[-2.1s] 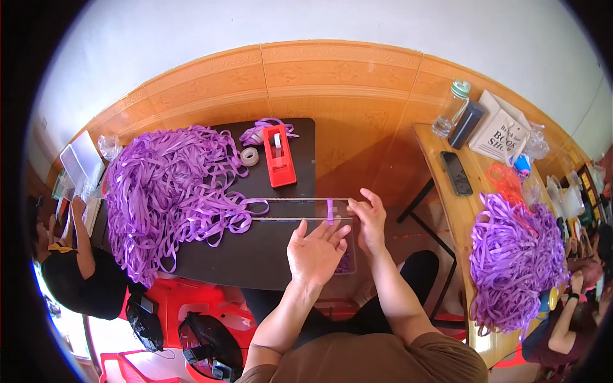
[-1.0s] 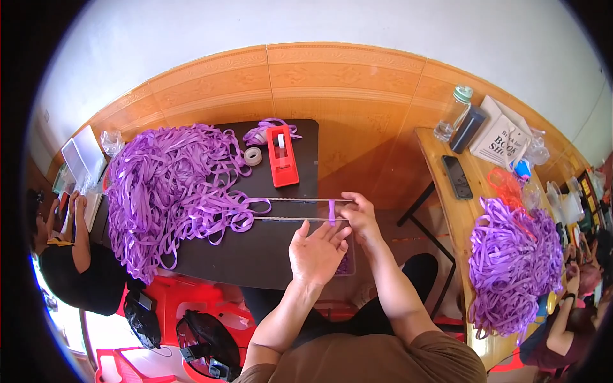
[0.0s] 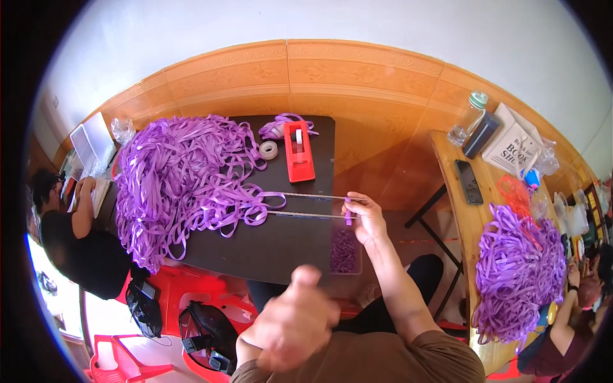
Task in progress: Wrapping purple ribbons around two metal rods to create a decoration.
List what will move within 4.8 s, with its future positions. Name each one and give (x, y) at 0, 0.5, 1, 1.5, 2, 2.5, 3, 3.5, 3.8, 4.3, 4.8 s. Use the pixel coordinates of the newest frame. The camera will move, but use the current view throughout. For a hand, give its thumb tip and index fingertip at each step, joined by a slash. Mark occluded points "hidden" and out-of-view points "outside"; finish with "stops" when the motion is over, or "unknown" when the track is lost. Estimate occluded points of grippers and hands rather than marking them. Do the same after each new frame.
small wound purple ribbon bundle: (348, 212) (366, 230) hidden hidden hidden hidden hidden hidden hidden hidden hidden
purple ribbon loop: hidden hidden hidden hidden (252, 214) (253, 213) (279, 231) (284, 232) stops
left hand: (298, 343)/(316, 342) outside outside outside/(310, 381) (182, 256)/(228, 281) (205, 239)/(224, 271) outside outside outside/(316, 371) outside/(316, 364) outside
right hand: (348, 203)/(350, 194) (370, 219)/(366, 216) (357, 253)/(354, 249) (328, 239)/(328, 234) (279, 216)/(271, 209) (279, 212)/(273, 211) (318, 251)/(315, 250) (321, 253)/(319, 252) (323, 255)/(320, 253) stops

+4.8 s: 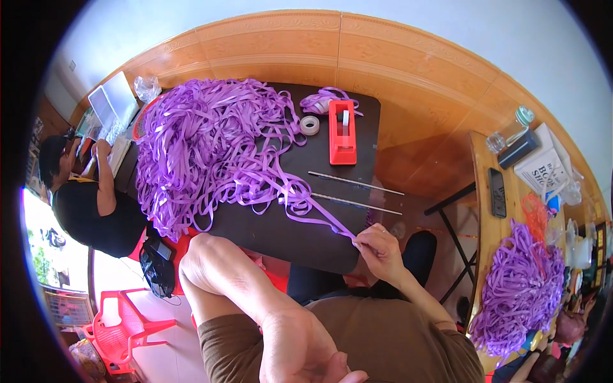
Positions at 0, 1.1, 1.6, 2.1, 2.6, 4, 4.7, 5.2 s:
purple ribbon loop: (328, 216) (329, 219) (355, 215) (381, 219) (397, 239) (396, 239) (393, 240) (408, 253)
left hand: outside/(345, 377) (299, 208)/(299, 200) (278, 192)/(273, 188) (321, 203)/(322, 198) outside/(356, 367) (379, 310)/(353, 293) (319, 257)/(329, 271) (403, 252)/(414, 237)
right hand: (360, 244)/(357, 243) (361, 244)/(360, 244) (409, 235)/(412, 229) (428, 231)/(428, 225) (452, 248)/(451, 240) (448, 243)/(448, 236) (444, 242)/(442, 236) (441, 265)/(443, 260)

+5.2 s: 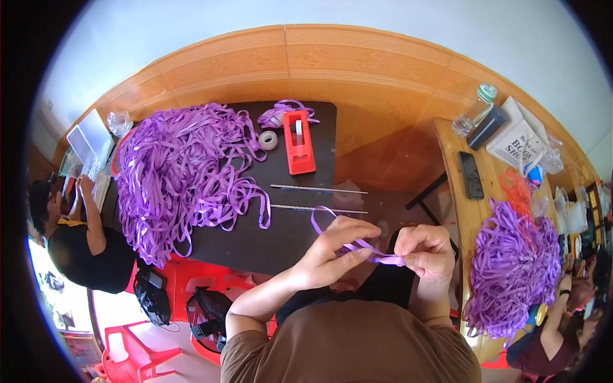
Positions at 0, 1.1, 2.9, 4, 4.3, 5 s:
purple ribbon loop: (369, 251) (366, 244) (349, 218) (344, 239) stops
left hand: (366, 251)/(376, 234) (369, 254)/(370, 248) (350, 240)/(355, 236) (341, 261)/(346, 259) (337, 273)/(336, 265) (346, 270)/(344, 275)
right hand: (408, 259)/(409, 253) (369, 249)/(364, 234) (343, 257)/(340, 255) (339, 283)/(339, 283) (339, 286)/(340, 286) (365, 255)/(360, 253)

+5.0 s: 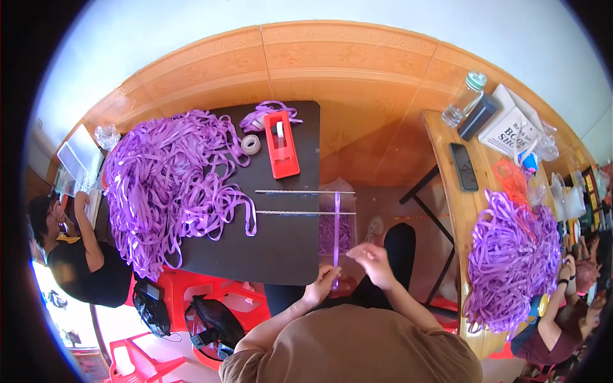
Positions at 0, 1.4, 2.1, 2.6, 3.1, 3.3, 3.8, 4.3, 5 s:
purple ribbon loop: (336, 237) (335, 237) (335, 237) (338, 239) (337, 241) (338, 240) (340, 224) (335, 176) (335, 203)
left hand: (338, 270)/(337, 275) (336, 270)/(336, 275) (337, 269)/(337, 275) (339, 273)/(341, 278) (338, 282)/(345, 282) (338, 283)/(346, 284) (333, 274)/(344, 266) (344, 246)/(342, 232) (337, 202)/(342, 196)
right hand: (356, 254)/(351, 254) (482, 335)/outside (411, 207)/(375, 189) (355, 238)/(348, 228) (344, 246)/(337, 235) (340, 248)/(337, 241) (350, 217)/(339, 208) (328, 166)/(331, 172) (343, 220)/(343, 220)

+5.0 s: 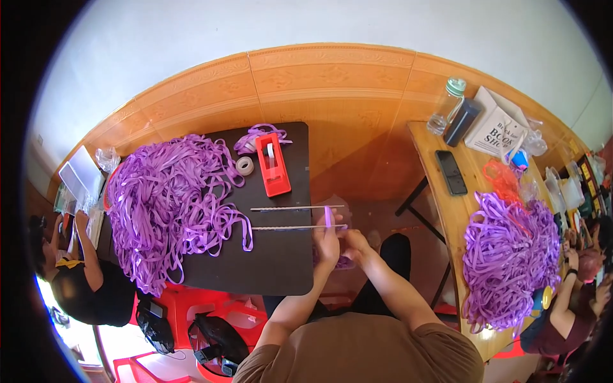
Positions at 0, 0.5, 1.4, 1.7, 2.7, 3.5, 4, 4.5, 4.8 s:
purple ribbon loop: (329, 218) (332, 235) (331, 242) (330, 224) (328, 217) (327, 217) (328, 217) (328, 216) (330, 225)
left hand: (329, 216)/(334, 211) (335, 253)/(340, 250) (335, 284)/(340, 279) (339, 275)/(341, 265) (330, 217)/(332, 211) (333, 234)/(330, 224) (312, 225)/(335, 225) (300, 219)/(333, 226) (301, 218)/(335, 225)
right hand: (338, 234)/(337, 235) (349, 257)/(349, 255) (333, 260)/(328, 255) (338, 224)/(330, 218) (336, 223)/(331, 222) (329, 232)/(325, 233) (340, 229)/(336, 237) (316, 193)/(314, 192) (273, 167)/(277, 175)

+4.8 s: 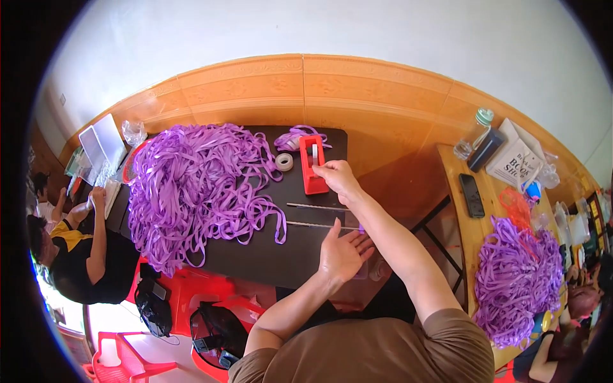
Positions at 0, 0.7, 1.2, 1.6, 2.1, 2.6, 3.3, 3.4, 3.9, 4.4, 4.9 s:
right hand: (313, 168)/(315, 176) (317, 185)/(320, 191) (331, 193)/(333, 194) (366, 217)/(368, 221) (364, 222)/(368, 226) (359, 225)/(368, 227) (362, 216)/(377, 220) (383, 199)/(385, 211) (384, 199)/(357, 202) (374, 221)/(371, 207) (355, 222)/(350, 208)

